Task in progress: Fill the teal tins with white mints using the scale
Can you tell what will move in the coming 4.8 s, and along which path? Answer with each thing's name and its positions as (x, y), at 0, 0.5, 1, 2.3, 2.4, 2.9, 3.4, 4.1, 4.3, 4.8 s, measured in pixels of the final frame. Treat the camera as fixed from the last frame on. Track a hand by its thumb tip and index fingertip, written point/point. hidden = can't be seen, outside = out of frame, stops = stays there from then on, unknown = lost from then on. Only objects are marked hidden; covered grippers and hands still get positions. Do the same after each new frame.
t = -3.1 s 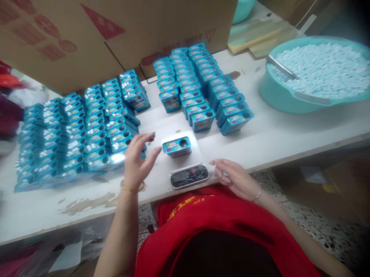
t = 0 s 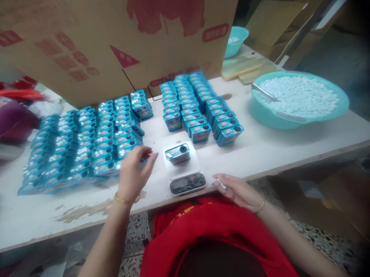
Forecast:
teal mint tin: (177, 154) (177, 154) (177, 154) (177, 154) (177, 154) (179, 152) (179, 151) (172, 130) (176, 124) (175, 124)
handful of white mints: (221, 185) (201, 152) hidden (219, 168) (213, 170) (195, 176) (224, 168) (228, 171) stops
left hand: (159, 156)/(154, 154) (155, 180)/(153, 179) (155, 179)/(153, 179) (156, 171)/(154, 164) (161, 167)/(161, 158) (175, 157)/(176, 157) (168, 148)/(169, 142) (173, 136)/(172, 128) (175, 127)/(173, 120) (146, 107)/(144, 105)
right hand: (218, 178)/(215, 178) (192, 153)/(195, 156) (179, 148)/(178, 149) (214, 162)/(213, 160) (209, 162)/(207, 162) (191, 165)/(187, 170) (221, 163)/(217, 161) (224, 164)/(222, 164) stops

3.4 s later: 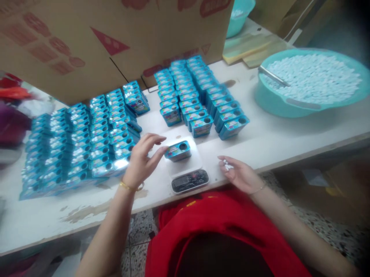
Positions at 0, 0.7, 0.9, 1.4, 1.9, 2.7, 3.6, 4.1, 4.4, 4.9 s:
teal mint tin: (177, 151) (170, 127) (173, 119) stops
teal mint tin: (138, 103) (138, 103) (138, 103) (135, 101) (173, 143) (178, 153) stops
handful of white mints: (227, 165) (232, 168) (231, 168) (229, 167) (229, 169) (226, 171) hidden hidden hidden (228, 173)
left hand: (166, 148)/(166, 141) (170, 133)/(169, 124) (173, 122)/(170, 114) (140, 101)/(138, 98) (171, 143)/(165, 146) (158, 180)/(155, 179) (155, 182)/(155, 180) (153, 178)/(152, 174) (171, 172)/(170, 159) (183, 160)/(175, 144)
right hand: (224, 159)/(220, 158) (227, 160)/(225, 160) (227, 159)/(225, 160) (227, 158)/(223, 160) (225, 159)/(221, 162) (220, 162)/(218, 164) (182, 148)/(178, 149) (215, 153)/(215, 153) (222, 162)/(221, 164) (220, 161)/(218, 164)

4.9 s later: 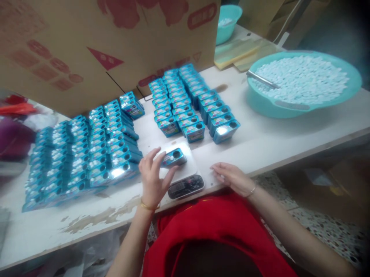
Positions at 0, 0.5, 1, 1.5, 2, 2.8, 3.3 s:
teal mint tin: (173, 158) (173, 156) (202, 140) (198, 137) stops
teal mint tin: (133, 108) (133, 108) (133, 108) (133, 107) (134, 113) (172, 157) (170, 160)
handful of white mints: (221, 178) (201, 180) (228, 176) (228, 177) (225, 175) (227, 191) (212, 167)
left hand: (176, 166)/(166, 152) (188, 171)/(186, 160) (202, 147)/(201, 134) (146, 107)/(139, 98) (134, 111)/(132, 112) (166, 160)/(160, 156) (154, 188)/(153, 188)
right hand: (213, 166)/(212, 169) (200, 164)/(194, 174) (223, 167)/(218, 170) (224, 166)/(219, 171) (222, 166)/(219, 166) (222, 184)/(219, 181) (201, 170)/(205, 171)

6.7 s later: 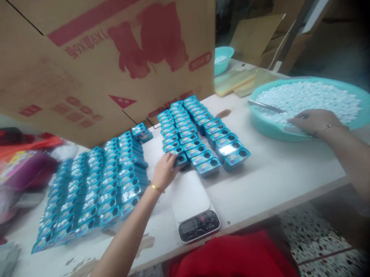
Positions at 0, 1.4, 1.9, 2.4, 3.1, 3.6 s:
teal mint tin: (143, 135) (188, 184) (182, 189) stops
handful of white mints: hidden hidden hidden (266, 135) (244, 172) (228, 198)
left hand: (180, 165)/(179, 157) (186, 189)/(183, 193) (162, 204)/(160, 197) (155, 219)/(156, 218) (156, 227)/(157, 226) (155, 224)/(156, 220)
right hand: (286, 119)/(293, 121) (295, 113)/(294, 112) unknown

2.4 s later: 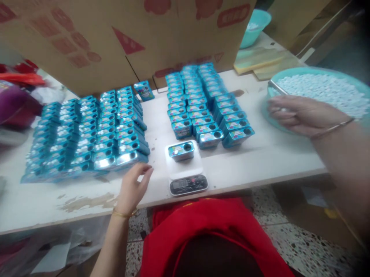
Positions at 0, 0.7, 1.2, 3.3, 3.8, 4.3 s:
teal mint tin: hidden hidden hidden (139, 89) (152, 118) (180, 154)
handful of white mints: (283, 110) (251, 140) (229, 160) hidden (227, 179) (234, 191)
left hand: (152, 171)/(152, 171) (151, 177)/(152, 178) (151, 175)/(152, 172) (140, 89)/(140, 82) (154, 117)/(152, 107) (178, 163)/(177, 145)
right hand: (271, 103)/(274, 109) (185, 146)/(182, 148) (217, 150)/(212, 152) unknown

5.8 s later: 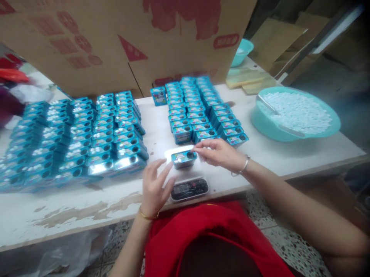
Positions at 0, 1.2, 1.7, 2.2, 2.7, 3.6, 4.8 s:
teal mint tin: (184, 158) (184, 158) (186, 156) (153, 105) (159, 93) (159, 98) (159, 98)
teal mint tin: (129, 164) (129, 164) (129, 164) (129, 164) (132, 164) (138, 163) (154, 170)
white digital scale: (187, 174) (187, 174) (187, 174) (187, 174) (187, 174) (175, 178) (165, 183)
handful of white mints: hidden (234, 181) (234, 182) (232, 179) hidden hidden (196, 176)
left hand: (173, 176)/(173, 163) (176, 172)/(179, 160) (193, 165)/(194, 151) (160, 107)/(156, 95) (163, 93)/(162, 87) (139, 168)/(137, 169) (159, 215)/(145, 189)
right hand: (193, 150)/(193, 154) (227, 171)/(222, 175) (226, 171)/(222, 175) (225, 168)/(220, 176) unknown

